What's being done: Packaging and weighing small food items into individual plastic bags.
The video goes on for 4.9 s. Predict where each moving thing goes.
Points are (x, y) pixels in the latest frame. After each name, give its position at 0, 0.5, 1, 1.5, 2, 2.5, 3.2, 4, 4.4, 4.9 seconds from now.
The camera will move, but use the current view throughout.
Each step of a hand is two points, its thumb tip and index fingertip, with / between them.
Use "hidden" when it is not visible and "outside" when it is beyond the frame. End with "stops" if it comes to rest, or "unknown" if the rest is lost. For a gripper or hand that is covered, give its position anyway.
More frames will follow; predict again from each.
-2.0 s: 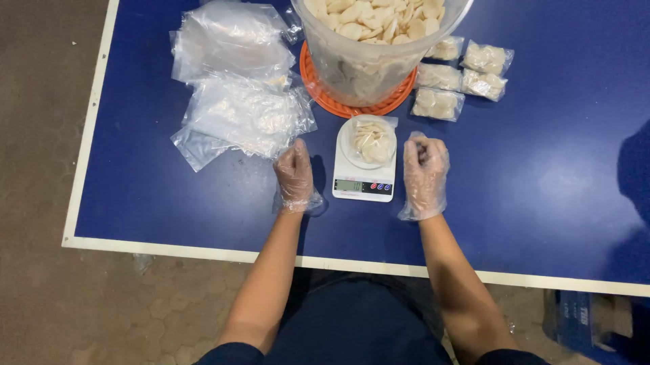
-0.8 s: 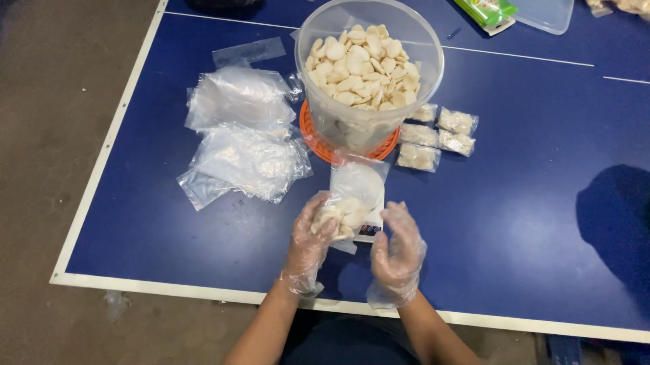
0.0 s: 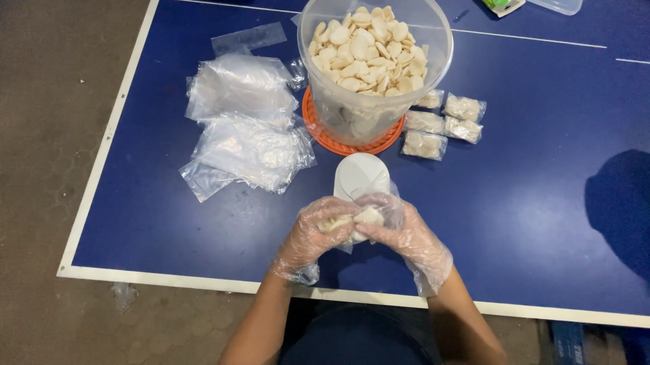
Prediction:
clear plastic bag of crackers: (356, 218) (350, 223) (345, 234) (335, 236) (306, 218) (313, 204) (358, 213) (372, 204) (371, 205) (370, 212)
single pale cracker: hidden hidden (379, 237) (391, 203) (404, 168) hidden hidden hidden hidden hidden
left hand: (361, 228)/(358, 210) (356, 232)/(351, 216) (352, 242)/(346, 222) (348, 241)/(341, 221) (318, 219)/(307, 200) (312, 203)/(307, 184) (369, 184)/(363, 176) (382, 205)/(382, 191) (373, 194)/(372, 194) (366, 192)/(369, 184)
right hand: (351, 227)/(355, 201) (347, 226)/(351, 213) (366, 229)/(370, 216) (357, 242)/(360, 229) (381, 183)/(384, 172) (434, 75)/(485, 14) (360, 217)/(368, 214) (378, 195)/(384, 196) (370, 205)/(381, 193) (395, 215)/(376, 201)

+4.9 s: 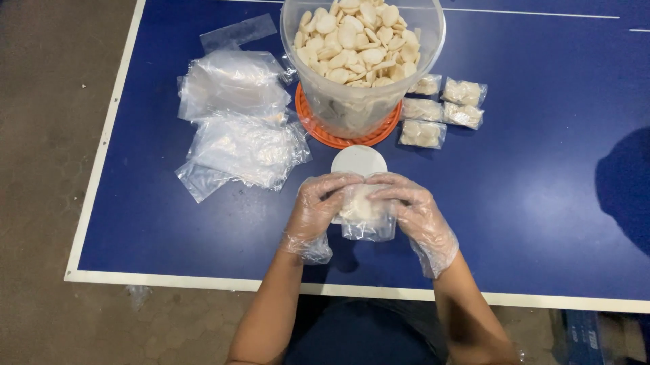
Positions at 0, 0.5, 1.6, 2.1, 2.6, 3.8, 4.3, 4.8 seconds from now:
clear plastic bag of crackers: (365, 208) (367, 200) (363, 178) (363, 178) (363, 178) (363, 179) (382, 184) (382, 189)
left hand: (359, 188)/(361, 180) (366, 194)/(363, 176) (292, 170)/(299, 192) (300, 174)/(302, 198) (318, 180)/(291, 151) (359, 171)/(357, 170) (376, 185)/(377, 174) (368, 177)/(372, 165)
right hand: (388, 211)/(369, 197) (364, 210)/(364, 190) (414, 169)/(413, 193) (409, 179)/(413, 199) (357, 198)/(377, 163) (385, 216)/(413, 151) (363, 209)/(379, 167) (369, 197)/(374, 188)

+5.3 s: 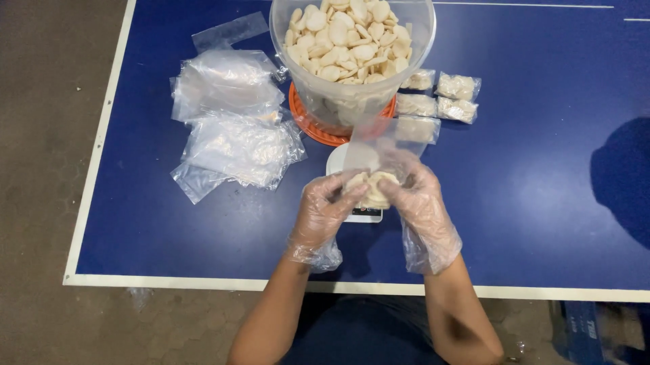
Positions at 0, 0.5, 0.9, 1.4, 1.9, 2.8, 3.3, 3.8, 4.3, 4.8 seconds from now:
clear plastic bag of crackers: (374, 182) (363, 176) (363, 173) (369, 181) (365, 182) (367, 186) (371, 196) (369, 191) stops
left hand: (374, 192)/(368, 174) (358, 189)/(356, 166) (365, 206)/(355, 166) (367, 194)/(354, 171) (347, 166)/(358, 153) (368, 185)/(363, 168) (361, 193)/(361, 184) (357, 201)/(348, 170) (369, 196)/(362, 193) (373, 199)/(369, 190)
right hand: (370, 178)/(378, 162) (355, 211)/(362, 165) (376, 197)/(388, 165) (358, 202)/(367, 177) (351, 201)/(361, 181) (368, 181)/(378, 176) (354, 191)/(361, 186) (379, 186)/(383, 177) (372, 187)/(383, 176) (431, 152)/(431, 131)

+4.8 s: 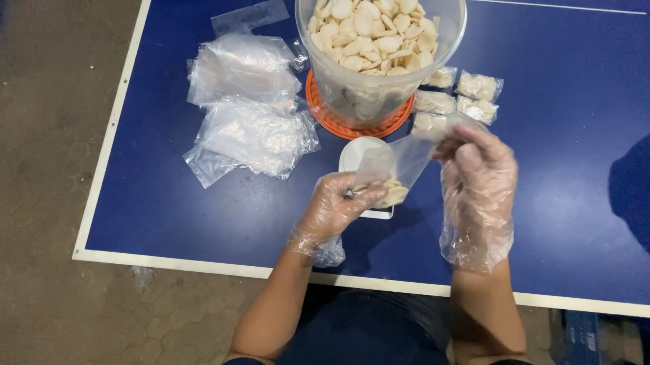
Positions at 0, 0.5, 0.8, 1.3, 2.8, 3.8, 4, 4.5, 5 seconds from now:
clear plastic bag of crackers: (386, 186) (365, 194) (360, 205) (375, 191) (374, 196) (378, 200) (377, 200) (381, 199) (386, 202)
left hand: (392, 193)/(388, 184) (358, 162)/(358, 153) (330, 155)/(336, 148) (381, 191)/(379, 180) (371, 189)/(370, 182) (375, 198)/(371, 171) (378, 196)/(368, 178) (373, 188)/(361, 182) (354, 202)/(356, 201)
right hand: (458, 149)/(459, 127) (355, 205)/(361, 182) (350, 217)/(356, 200) (376, 185)/(379, 178) (388, 198)/(389, 185) (393, 199)/(390, 192) (401, 205)/(399, 201) (389, 224)/(400, 154) (384, 215)/(386, 186)

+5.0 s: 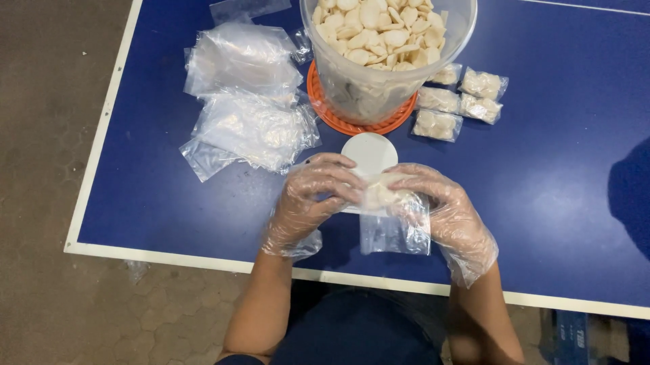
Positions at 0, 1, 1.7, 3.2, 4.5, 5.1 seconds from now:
clear plastic bag of crackers: (390, 203) (383, 198) (380, 188) (396, 190) (378, 198) (405, 211)
left hand: (358, 202)/(359, 201) (387, 202)/(377, 181) (378, 182)/(354, 182) (392, 188)/(390, 178) (386, 209)/(382, 182) (414, 224)/(405, 200)
right hand: (387, 216)/(390, 185) (399, 193)/(391, 187) (366, 208)/(381, 165) (386, 190)/(395, 160) (388, 199)/(390, 184) (397, 225)/(413, 196)

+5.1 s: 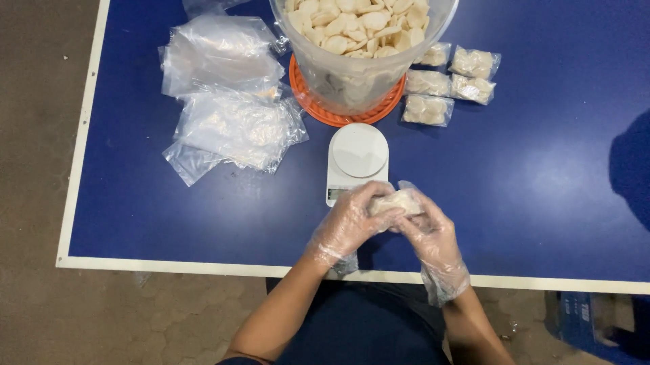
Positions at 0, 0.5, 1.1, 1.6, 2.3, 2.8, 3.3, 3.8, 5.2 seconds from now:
clear plastic bag of crackers: (395, 204) (453, 160) (469, 110) stops
empty clear plastic bag: hidden hidden hidden hidden hidden (245, 123) (247, 125) (237, 124) (228, 137)
left hand: (404, 217)/(395, 193) (378, 198)/(369, 170) (277, 180)/(267, 166) (274, 176)/(270, 166) (274, 175)/(271, 166) (283, 156)/(264, 143) (252, 145)/(252, 145) (244, 145)/(241, 149) (199, 160)/(209, 156)
right hand: (388, 219)/(403, 187) (461, 162)/(471, 151) (479, 110)/(488, 108) (487, 111)/(512, 101) (417, 142)/(420, 124) (419, 141)/(423, 135) (411, 153)/(413, 150) (376, 182)/(374, 183) (263, 133)/(260, 139)

